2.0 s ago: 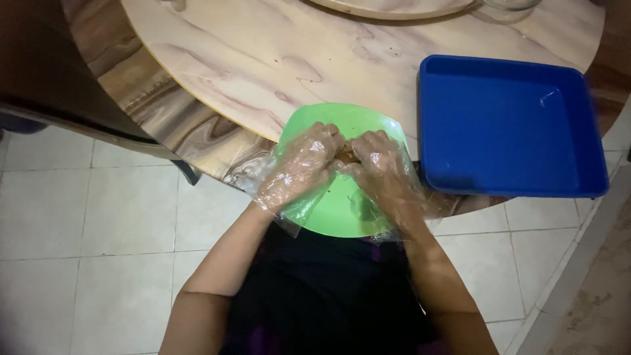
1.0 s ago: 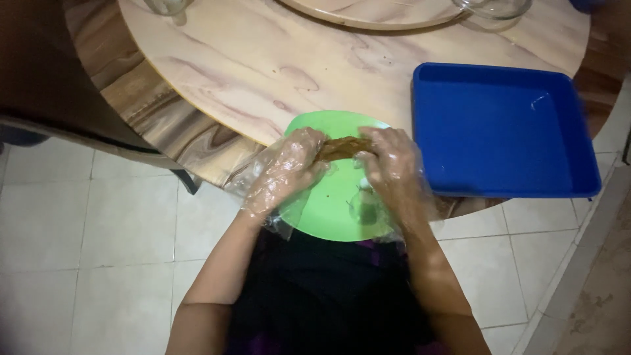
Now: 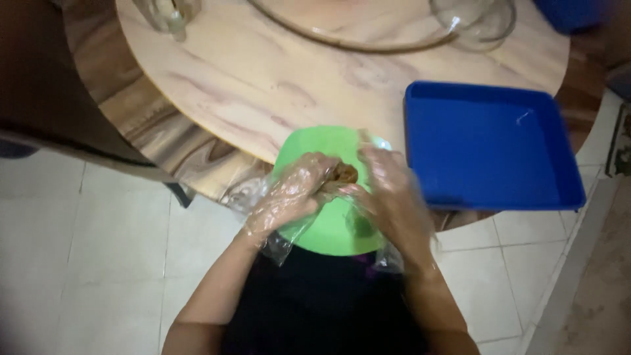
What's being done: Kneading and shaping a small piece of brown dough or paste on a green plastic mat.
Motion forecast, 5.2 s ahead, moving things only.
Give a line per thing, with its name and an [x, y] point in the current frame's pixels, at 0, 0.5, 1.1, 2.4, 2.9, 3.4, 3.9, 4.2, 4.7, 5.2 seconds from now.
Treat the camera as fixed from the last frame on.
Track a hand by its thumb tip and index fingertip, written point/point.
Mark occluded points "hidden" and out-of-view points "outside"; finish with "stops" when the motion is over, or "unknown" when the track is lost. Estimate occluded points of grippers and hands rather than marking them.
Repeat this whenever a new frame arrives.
brown dough piece: [343, 175] [341, 172] [334, 173] [324, 164] [334, 157] [328, 163] [328, 167] [334, 167] stops
left hand: [336, 190]/[337, 175] [333, 190]/[332, 172] [328, 176]/[322, 178] [324, 177]/[328, 158] [328, 166]/[332, 148] [330, 172]/[330, 156] [324, 175]/[324, 166] [320, 174]/[326, 157] [319, 175]/[323, 164] [315, 174]/[320, 165]
right hand: [341, 190]/[355, 149] [339, 189]/[351, 149] [335, 176]/[333, 163] [336, 168]/[328, 156] [332, 164]/[342, 133] [331, 173]/[325, 149] [335, 169]/[334, 163] [352, 187]/[345, 147] [355, 180]/[351, 169] [339, 186]/[335, 150]

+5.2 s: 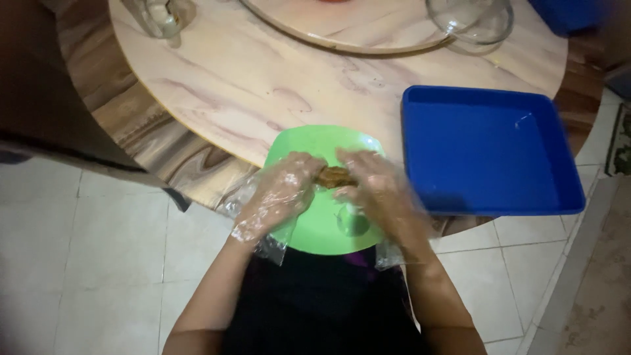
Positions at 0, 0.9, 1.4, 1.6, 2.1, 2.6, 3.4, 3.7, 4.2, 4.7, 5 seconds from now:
brown dough piece: [334, 177] [314, 174] [316, 174] [319, 174] [330, 176] [330, 177] [348, 186] [345, 186] [336, 185] [336, 180] [325, 178]
left hand: [313, 185]/[319, 176] [313, 186]/[313, 175] [310, 188]/[316, 167] [316, 193]/[322, 162] [317, 190]/[325, 169] [314, 183]/[319, 177] [336, 194]/[335, 186] [338, 200]/[340, 187] [333, 188]/[325, 179] [327, 173]/[321, 179] [319, 193]/[317, 167]
right hand: [338, 198]/[332, 162] [323, 178]/[319, 175] [325, 172]/[325, 164] [327, 176]/[327, 159] [329, 191]/[326, 159] [335, 184]/[331, 169] [348, 196]/[338, 180] [356, 186]/[347, 185] [349, 185]/[340, 177] [350, 184]/[349, 176] [335, 194]/[326, 164]

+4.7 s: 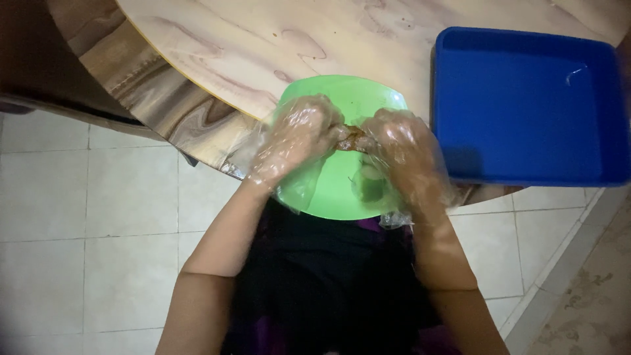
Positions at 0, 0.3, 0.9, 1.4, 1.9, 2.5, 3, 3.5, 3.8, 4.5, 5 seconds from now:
brown dough piece: [351, 139] [339, 137] [338, 134] [360, 138] [361, 139] [341, 133] [338, 137] [345, 147] [341, 148] [337, 146] [348, 143]
left hand: [341, 131]/[334, 137] [331, 154]/[330, 125] [329, 141]/[323, 138] [343, 151]/[349, 140] [353, 149]/[356, 136] [329, 143]/[332, 130] [325, 142]/[319, 140] [360, 164]/[345, 146] [330, 155]/[339, 130] [336, 163]/[336, 132] [348, 153]/[338, 141]
right hand: [367, 145]/[366, 136] [349, 156]/[341, 121] [352, 136]/[352, 138] [371, 156]/[367, 134] [375, 147]/[369, 138] [359, 146]/[356, 136] [351, 170]/[349, 130] [331, 161]/[337, 120] [340, 159]/[341, 138] [346, 164]/[349, 130] [348, 158]/[342, 145]

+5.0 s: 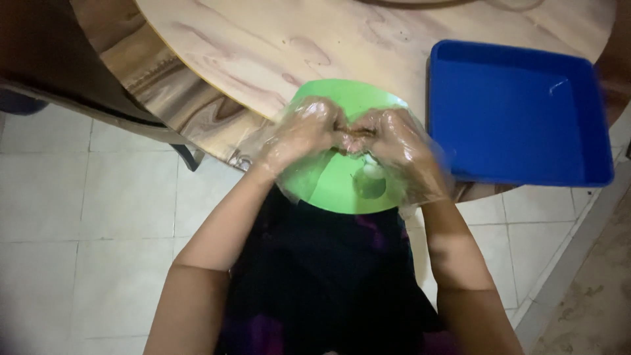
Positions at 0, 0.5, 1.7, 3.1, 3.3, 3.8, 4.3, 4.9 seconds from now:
brown dough piece: [352, 136] [357, 153] [335, 143] [346, 136] [352, 138] [343, 135] [353, 136] [347, 138]
left hand: [351, 148]/[341, 138] [353, 147]/[346, 125] [410, 195]/[398, 206] [326, 139]/[327, 134] [338, 140]/[335, 137] [348, 143]/[342, 137] [347, 140]/[341, 136] [328, 140]/[327, 130]
right hand: [351, 152]/[346, 139] [358, 137]/[361, 115] [338, 115]/[388, 44] [350, 145]/[355, 137] [362, 141]/[355, 127] [353, 143]/[349, 131] [347, 131]/[346, 128] [366, 155]/[361, 134]

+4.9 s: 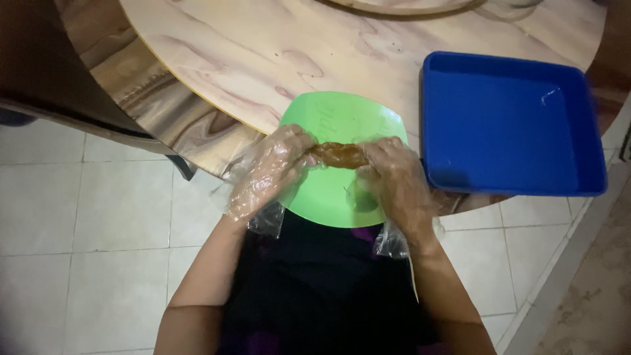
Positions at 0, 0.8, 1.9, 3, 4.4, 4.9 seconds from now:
left hand: [320, 157]/[320, 146] [330, 154]/[328, 153] [339, 171]/[336, 148] [322, 152]/[333, 137] [333, 162]/[325, 154] [312, 161]/[308, 157]
right hand: [360, 169]/[355, 148] [352, 170]/[344, 152] [347, 174]/[342, 137] [346, 165]/[343, 132] [366, 159]/[351, 140] [355, 168]/[352, 149]

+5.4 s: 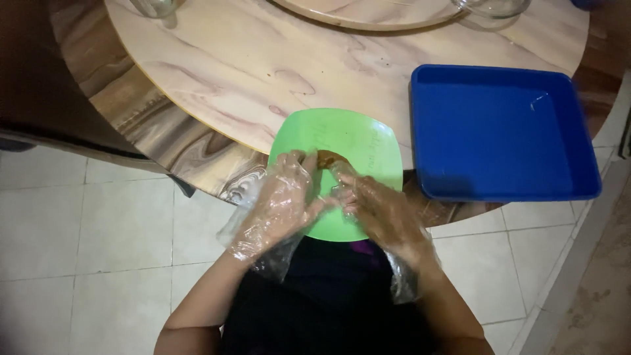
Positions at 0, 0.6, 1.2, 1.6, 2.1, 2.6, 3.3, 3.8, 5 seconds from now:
brown dough piece: [331, 161] [336, 174] [337, 176] [339, 169] [341, 174] [342, 176] [338, 169] [345, 169] [335, 168]
left hand: [338, 200]/[313, 160] [342, 199]/[322, 173] [328, 191]/[331, 184] [335, 175]/[330, 176] [340, 189]/[338, 166] [334, 184]/[332, 181] [338, 175]/[329, 159] [340, 176]/[334, 168] [333, 179]/[325, 171]
right hand: [342, 207]/[339, 185] [336, 191]/[334, 157] [337, 180]/[334, 168] [345, 167]/[341, 146] [348, 181]/[337, 163] [351, 174]/[335, 172] [349, 184]/[339, 158] [350, 167]/[345, 161] [342, 171]/[333, 159]

